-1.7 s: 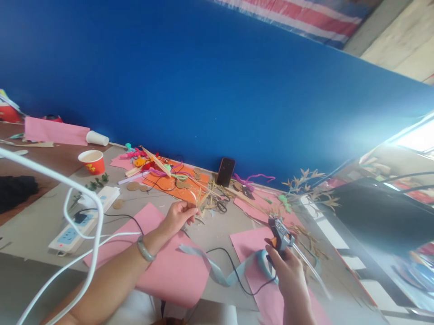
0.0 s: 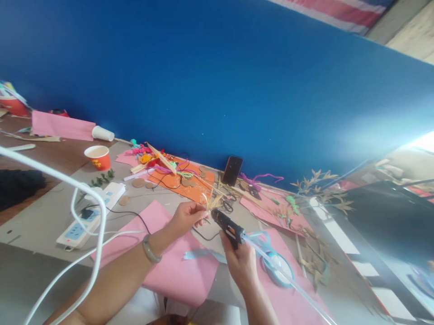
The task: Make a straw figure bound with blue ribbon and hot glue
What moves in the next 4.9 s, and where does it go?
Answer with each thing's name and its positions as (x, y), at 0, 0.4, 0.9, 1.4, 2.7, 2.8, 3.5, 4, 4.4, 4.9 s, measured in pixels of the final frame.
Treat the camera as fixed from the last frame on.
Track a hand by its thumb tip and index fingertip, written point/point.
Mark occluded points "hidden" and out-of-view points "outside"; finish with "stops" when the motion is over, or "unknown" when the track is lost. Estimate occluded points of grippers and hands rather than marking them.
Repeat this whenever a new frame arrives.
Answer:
black hot glue gun: (230, 227) (230, 228) (229, 227) (229, 229) (228, 229) (235, 229) (259, 223) (243, 216) (241, 218) (246, 220)
right hand: (223, 232)/(222, 233) (223, 233)/(224, 235) (222, 233)/(223, 235) (223, 233)/(224, 234) (223, 235)/(223, 238) (228, 234)/(227, 241) (250, 232)/(253, 237) (239, 224)/(245, 231) (238, 225)/(246, 229) (216, 220)/(214, 220)

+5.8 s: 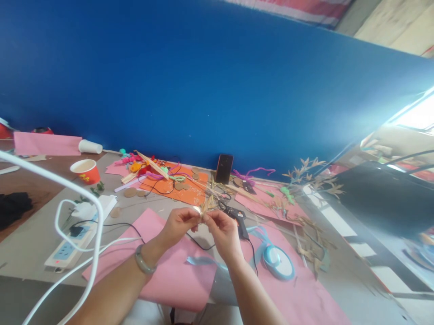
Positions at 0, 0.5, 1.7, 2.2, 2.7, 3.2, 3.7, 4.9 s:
small straw figure: (205, 209) (203, 208) (200, 209) (199, 209) (197, 208) (197, 209) (198, 212) (192, 203)
left hand: (202, 218)/(199, 222) (200, 217)/(198, 219) (197, 214)/(197, 217) (198, 214)/(197, 216) (199, 216)/(194, 217) (199, 218)/(197, 219) (199, 221)/(196, 224) (192, 207)/(190, 212)
right hand: (206, 215)/(204, 221) (201, 218)/(202, 220) (199, 219)/(201, 215) (201, 219)/(203, 212) (199, 219)/(198, 221) (201, 220)/(200, 225) (201, 223)/(200, 228) (217, 211)/(214, 212)

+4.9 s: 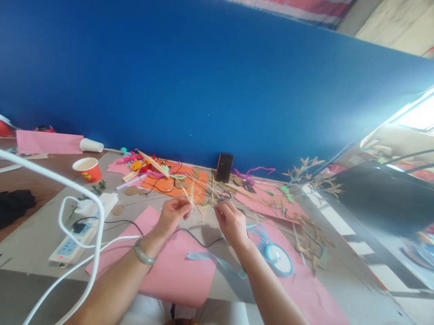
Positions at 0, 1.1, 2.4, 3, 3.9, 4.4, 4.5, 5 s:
small straw figure: (193, 200) (203, 208) (204, 211) (203, 209) (203, 209) (200, 208) stops
left hand: (194, 205)/(191, 209) (200, 214)/(198, 216) (203, 219)/(200, 220) (200, 214)/(198, 216) (196, 216)/(197, 223) stops
right hand: (218, 209)/(215, 210) (210, 209)/(210, 215) (212, 216)/(212, 220) (209, 210)/(210, 216) (207, 210)/(208, 219) (207, 208)/(207, 217) stops

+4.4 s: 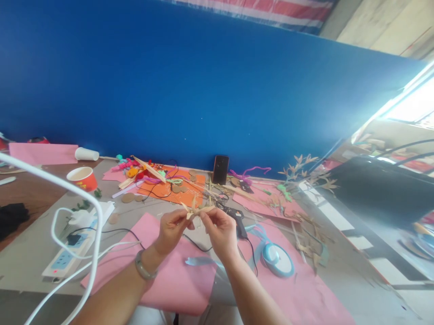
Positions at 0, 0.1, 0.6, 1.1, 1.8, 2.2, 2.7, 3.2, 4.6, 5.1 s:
black hot glue gun: (236, 216) (236, 216) (236, 216) (236, 216) (236, 216) (236, 216) (236, 216) (234, 216) (232, 232) (232, 232)
right hand: (202, 212)/(202, 220) (202, 212)/(203, 220) (200, 213)/(201, 220) (201, 212)/(202, 221) (203, 214)/(204, 223) (203, 215)/(203, 223) (209, 218)/(208, 220) (236, 224)/(242, 225) (225, 242)/(227, 253) (220, 246)/(217, 246)

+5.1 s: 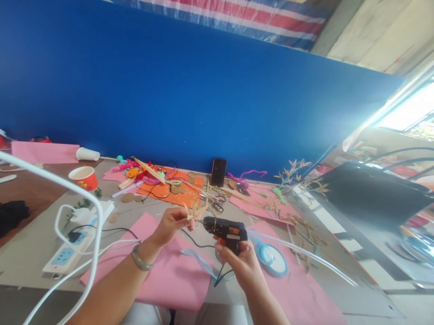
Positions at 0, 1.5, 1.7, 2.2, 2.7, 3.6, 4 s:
black hot glue gun: (228, 230) (217, 231) (217, 231) (217, 231) (217, 232) (250, 219) (245, 223)
right hand: (217, 243)/(214, 244) (213, 241)/(217, 254) (213, 241)/(219, 254) (214, 241)/(220, 255) (213, 240)/(215, 248) (246, 233)/(247, 233) (245, 234)/(249, 236)

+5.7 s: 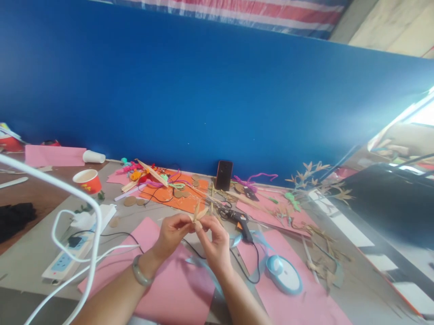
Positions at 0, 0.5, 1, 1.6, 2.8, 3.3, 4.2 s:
left hand: (195, 225)/(194, 227) (194, 228)/(196, 227) (193, 228)/(196, 227) (194, 228)/(197, 229) (189, 219)/(191, 217) (188, 217)/(186, 218) (182, 210)/(181, 204)

